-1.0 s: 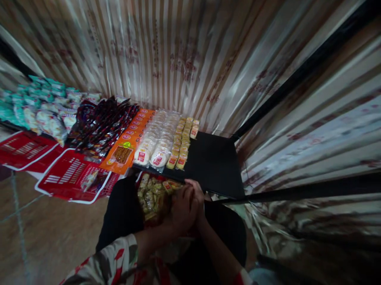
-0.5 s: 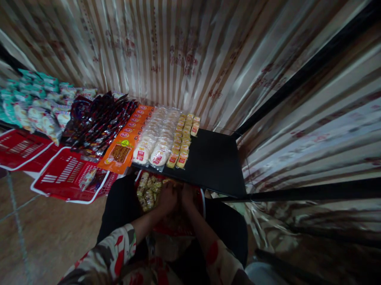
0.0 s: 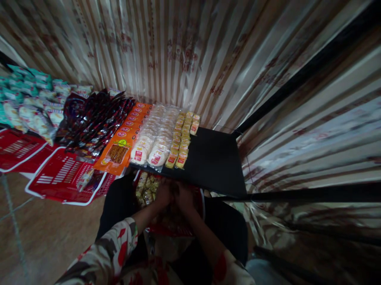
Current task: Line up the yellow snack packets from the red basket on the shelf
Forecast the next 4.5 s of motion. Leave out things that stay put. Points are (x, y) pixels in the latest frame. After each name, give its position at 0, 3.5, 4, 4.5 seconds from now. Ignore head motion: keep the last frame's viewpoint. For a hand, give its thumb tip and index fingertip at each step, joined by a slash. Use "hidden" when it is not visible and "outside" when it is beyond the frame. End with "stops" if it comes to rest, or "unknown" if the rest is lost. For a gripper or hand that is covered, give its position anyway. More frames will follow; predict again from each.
left hand: (172, 188)/(175, 181) (171, 198)/(175, 195) (166, 190)/(169, 189) unknown

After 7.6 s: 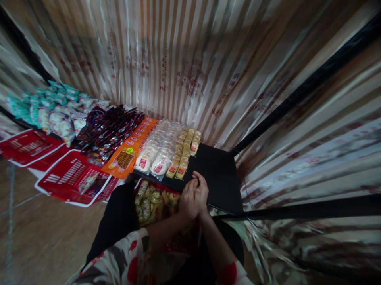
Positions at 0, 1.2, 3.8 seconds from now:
yellow snack packet: hidden (146, 192) (197, 148)
left hand: (196, 191)/(197, 181) (148, 196)/(147, 190) (205, 161)/(206, 155)
right hand: (196, 182)/(193, 173) (150, 199)/(147, 189) (197, 158)/(197, 153)

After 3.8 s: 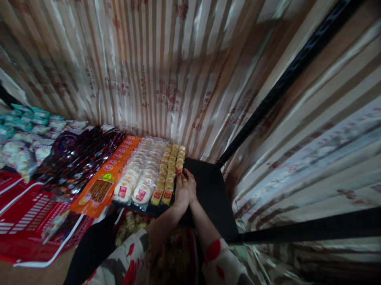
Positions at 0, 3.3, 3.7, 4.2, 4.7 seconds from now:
yellow snack packet: hidden (167, 246) (187, 207) (182, 179) (179, 172)
left hand: (190, 178)/(191, 171) (165, 261)/(166, 259) (175, 229)/(176, 225) (185, 195)/(181, 185) (183, 186)/(178, 179)
right hand: (183, 176)/(181, 170) (166, 268)/(168, 251) (188, 216)/(190, 206) (183, 183)/(183, 177) (180, 177)/(181, 171)

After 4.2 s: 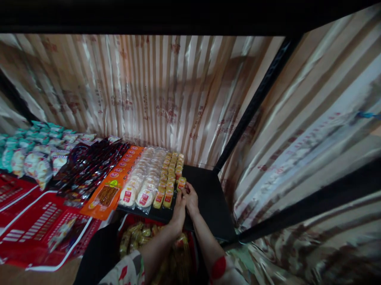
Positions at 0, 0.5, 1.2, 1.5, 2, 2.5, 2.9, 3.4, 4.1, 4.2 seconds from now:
yellow snack packet: hidden hidden hidden hidden hidden (160, 261) (169, 240) (175, 236) (182, 192) (180, 189)
left hand: (184, 197)/(180, 190) (182, 189)/(177, 184) (175, 239)/(183, 238) (145, 263)/(148, 254) (144, 271)/(147, 253) (159, 278)/(164, 252) (170, 246)/(165, 242) (174, 236)/(175, 231) (183, 211)/(180, 200) (183, 206)/(179, 196)
right hand: (182, 188)/(183, 182) (179, 183)/(180, 177) (180, 220)/(179, 214) (156, 257)/(153, 248) (150, 262)/(149, 250) (161, 255)/(163, 244) (172, 259)/(169, 244) (181, 241)/(183, 228) (184, 196)/(184, 192) (182, 192)/(183, 189)

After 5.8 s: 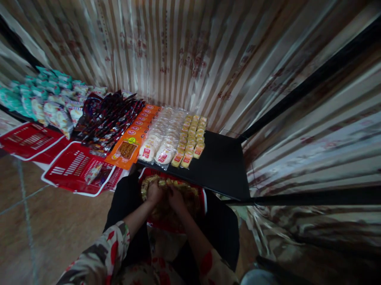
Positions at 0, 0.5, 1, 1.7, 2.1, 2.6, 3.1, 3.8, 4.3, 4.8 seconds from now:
yellow snack packet: hidden hidden hidden (175, 197) (186, 203) (202, 176) (198, 156) stops
left hand: (159, 188)/(161, 180) (159, 185)/(161, 183) (157, 193)/(156, 192) (170, 204)/(167, 198) (188, 210)/(184, 203) (199, 183)/(198, 175) (203, 170)/(202, 162) (189, 187)/(194, 182) (160, 208)/(160, 201) (161, 204)/(163, 201)
right hand: (169, 192)/(165, 185) (167, 188)/(164, 182) (176, 194)/(176, 185) (182, 211)/(183, 208) (191, 215)/(193, 198) (204, 178)/(205, 171) (201, 158)/(203, 152) (204, 172)/(205, 166) (171, 210)/(166, 202) (174, 212)/(168, 200)

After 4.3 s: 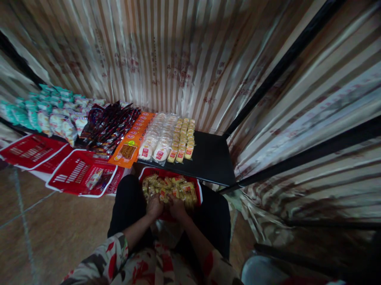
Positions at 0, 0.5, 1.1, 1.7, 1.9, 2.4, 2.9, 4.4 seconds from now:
yellow snack packet: hidden hidden (179, 188) (194, 159) (191, 157) stops
left hand: (161, 201)/(161, 195) (161, 196)/(163, 194) (174, 189)/(181, 183) (191, 169)/(193, 163) (191, 167)/(192, 161) (190, 168)/(191, 161) (175, 185)/(178, 187) (184, 188)/(183, 181)
right hand: (171, 202)/(166, 195) (173, 203)/(168, 193) (180, 195)/(177, 184) (193, 162)/(193, 161) (192, 160)/(192, 158) (192, 161)/(192, 155) (189, 178)/(186, 175) (188, 186)/(188, 179)

